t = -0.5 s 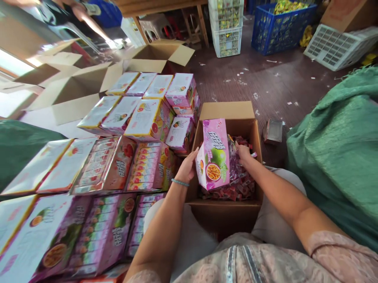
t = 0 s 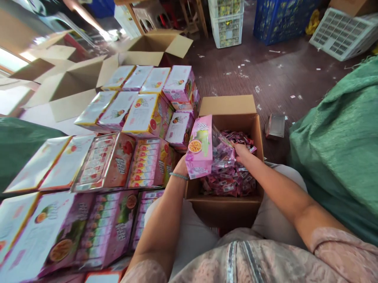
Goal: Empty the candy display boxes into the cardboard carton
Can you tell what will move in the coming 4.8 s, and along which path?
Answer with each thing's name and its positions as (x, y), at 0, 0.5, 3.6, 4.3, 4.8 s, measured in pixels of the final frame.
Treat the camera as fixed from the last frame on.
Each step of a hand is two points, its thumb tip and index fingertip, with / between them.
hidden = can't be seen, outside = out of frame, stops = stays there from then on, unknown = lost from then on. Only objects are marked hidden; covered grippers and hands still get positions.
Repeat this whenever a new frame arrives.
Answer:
orange-pink grapefruit candy box: (104, 278) (104, 278) (104, 278) outside outside
right hand: (225, 139)/(230, 143) (227, 130)/(232, 138) (290, 175)/(289, 171) (247, 180)/(248, 177) outside

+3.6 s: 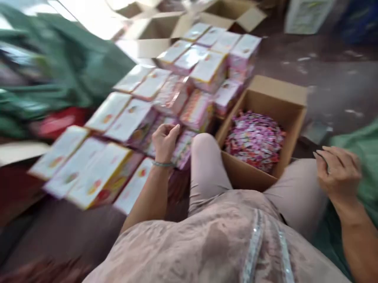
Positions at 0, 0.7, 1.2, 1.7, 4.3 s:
orange-pink grapefruit candy box: (137, 186) (149, 187) (162, 176) (220, 166) (236, 114)
right hand: (315, 155)/(315, 153) (269, 151)/(269, 151) (220, 171)/(214, 166) (226, 165)/(223, 163) (271, 110)/(265, 118)

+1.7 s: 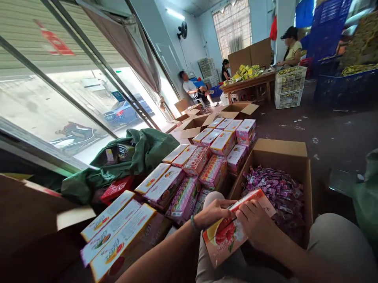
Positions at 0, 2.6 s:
orange-pink grapefruit candy box: (236, 226) (256, 164)
left hand: (233, 219)/(242, 209) (245, 160)/(250, 166)
right hand: (239, 221)/(236, 218) (275, 162)/(274, 170)

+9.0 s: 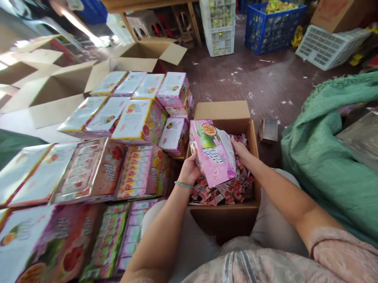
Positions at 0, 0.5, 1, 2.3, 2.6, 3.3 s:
purple passion fruit candy box: (213, 153) (216, 142) (216, 139) hidden outside outside
left hand: (197, 151)/(203, 145) (190, 145)/(202, 149) (170, 140)/(194, 133) unknown

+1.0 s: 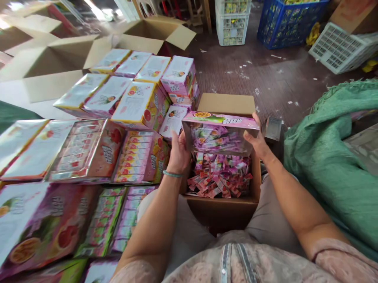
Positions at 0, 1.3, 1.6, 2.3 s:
purple passion fruit candy box: (220, 132) hidden outside outside

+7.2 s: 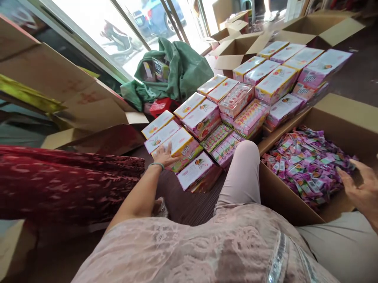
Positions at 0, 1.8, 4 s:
yellow and pink citrus candy box: (177, 149) (326, 142) (326, 144)
left hand: (182, 156)/(167, 143) (298, 132)/(302, 135) unknown
right hand: (337, 168)/(350, 162) (338, 140)/(330, 140) (345, 141)/(348, 151)

